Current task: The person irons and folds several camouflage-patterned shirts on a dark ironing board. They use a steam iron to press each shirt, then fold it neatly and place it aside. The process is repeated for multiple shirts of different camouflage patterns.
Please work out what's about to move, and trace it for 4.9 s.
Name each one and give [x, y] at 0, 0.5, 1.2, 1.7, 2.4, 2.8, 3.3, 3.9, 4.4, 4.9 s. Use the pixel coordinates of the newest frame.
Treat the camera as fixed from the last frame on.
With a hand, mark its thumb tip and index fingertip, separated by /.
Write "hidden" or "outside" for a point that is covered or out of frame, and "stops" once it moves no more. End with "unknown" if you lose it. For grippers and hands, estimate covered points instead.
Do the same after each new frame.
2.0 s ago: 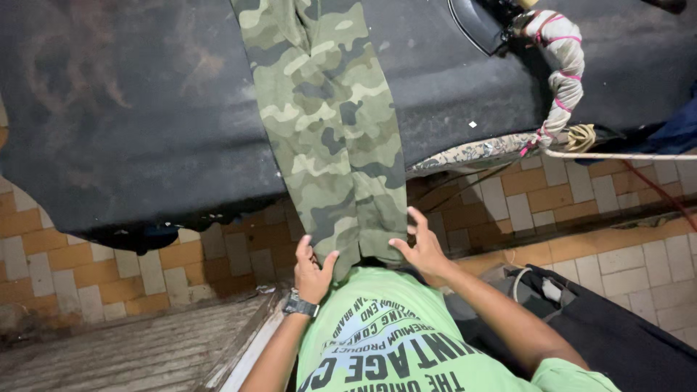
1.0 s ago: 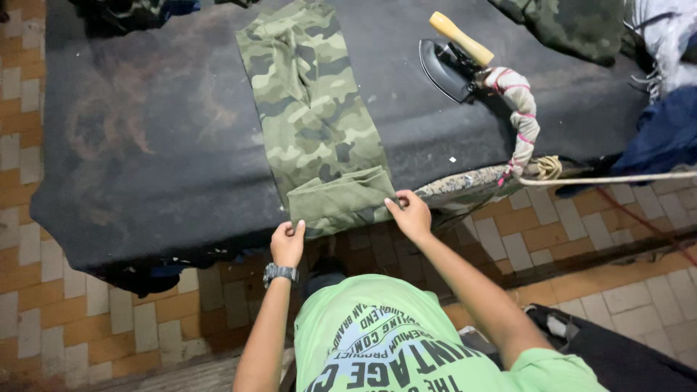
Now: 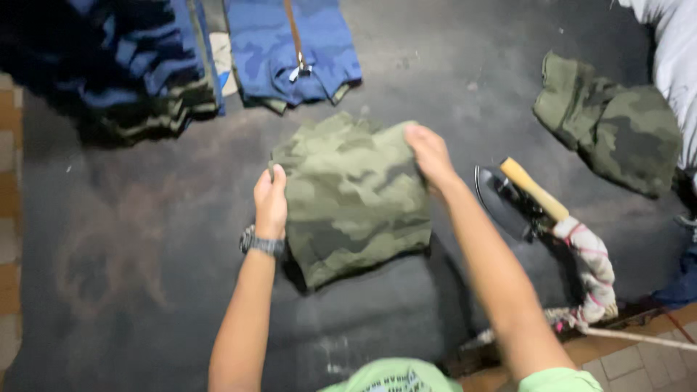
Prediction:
green camouflage zip-neck shirt: [354, 201] [343, 184] [347, 170] [374, 228] [377, 246] [376, 239] [381, 233] [373, 240] [384, 226] [384, 250]
steam iron with wooden handle: [514, 200] [514, 200] [514, 200] [514, 200] [514, 200] [514, 200] [514, 200] [514, 200] [509, 176] [340, 211]
left hand: [281, 170]/[291, 173] [277, 148]/[277, 151] [309, 238]/[310, 237] [323, 297]/[314, 292] [321, 221]/[303, 219] [304, 197]/[300, 202] [313, 195]/[307, 193] [299, 196]/[291, 196] [350, 283]/[349, 284] [352, 302]/[355, 294]
right hand: [411, 137]/[402, 144] [380, 123]/[382, 130] [417, 195]/[415, 195] [442, 249]/[442, 238] [423, 205]/[427, 203] [416, 176]/[417, 180] [415, 163]/[415, 161] [431, 166]/[437, 161] [517, 172]/[536, 165] [338, 208]/[345, 183]

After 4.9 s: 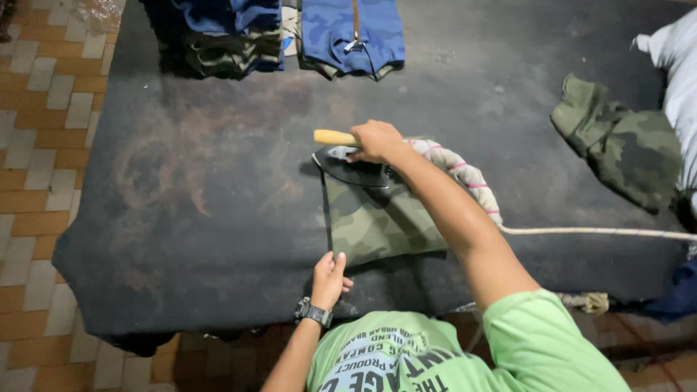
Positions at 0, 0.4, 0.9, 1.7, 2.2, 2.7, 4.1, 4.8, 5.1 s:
green camouflage zip-neck shirt: [381, 212] [396, 203] [390, 200] [393, 208] [414, 198] [404, 202] [388, 183] [391, 176] [384, 171]
steam iron with wooden handle: [352, 162] [436, 158] [371, 225] [497, 205] [503, 207] stops
left hand: [344, 253]/[347, 250] [347, 263]/[342, 257] [343, 268]/[348, 271] [321, 196]/[311, 192] [345, 151]/[339, 157] [340, 267]/[346, 259] [306, 165]/[306, 177] [299, 155]/[300, 167] [295, 150]/[291, 155]
right hand: [349, 162]/[360, 143] [427, 160]/[444, 142] [389, 234]/[392, 212] [494, 196]/[505, 183] [428, 154]/[427, 152] [461, 243]/[456, 234] [407, 152]/[409, 162] [404, 136]/[405, 147] [399, 129]/[403, 136]

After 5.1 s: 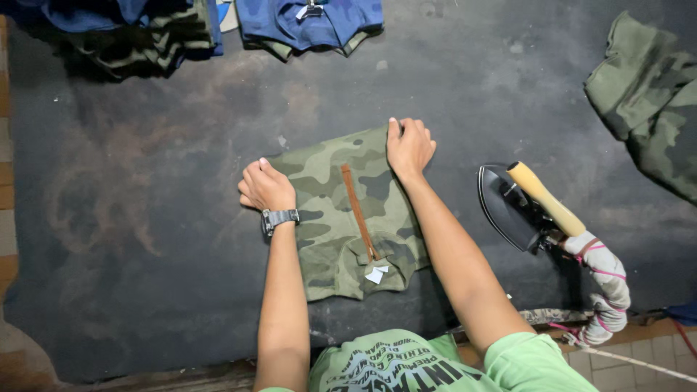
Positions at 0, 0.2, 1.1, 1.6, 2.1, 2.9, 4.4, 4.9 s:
green camouflage zip-neck shirt: [353, 213] [352, 218] [340, 254] [337, 237] [341, 266] [341, 266] [360, 224] outside
steam iron with wooden handle: [519, 206] [519, 206] [387, 179] [385, 212] [371, 193] [380, 285] [554, 228] [554, 228]
left hand: [265, 159]/[263, 163] [269, 161]/[267, 164] [278, 169]/[281, 165] [282, 161]/[280, 158] [280, 189]/[275, 184] [322, 294]/[315, 296] [289, 193]/[283, 204] outside
right hand: [391, 120]/[398, 125] [399, 125]/[409, 121] [383, 186]/[394, 163] [386, 224]/[392, 198] [379, 212]/[389, 187] [393, 302]/[387, 284] [431, 189]/[418, 182] outside

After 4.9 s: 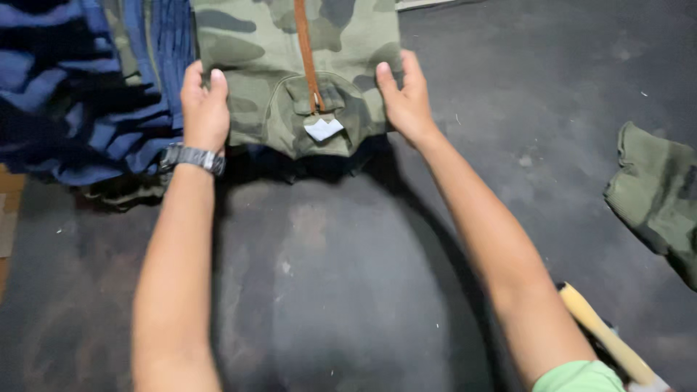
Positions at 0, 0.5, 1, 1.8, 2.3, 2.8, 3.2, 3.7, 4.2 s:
green camouflage zip-neck shirt: [300, 60] [309, 94] stops
green camouflage zip-neck shirt: [659, 201] [659, 201] [659, 201] outside outside [315, 364] [320, 346] [311, 323] [385, 264]
left hand: [221, 80]/[222, 71] [255, 146]/[244, 145] unknown
right hand: [380, 71]/[381, 60] [407, 103]/[423, 100] [673, 257]/outside outside outside outside outside/[444, 380] [249, 339]/[227, 335] [534, 266]/[525, 256]

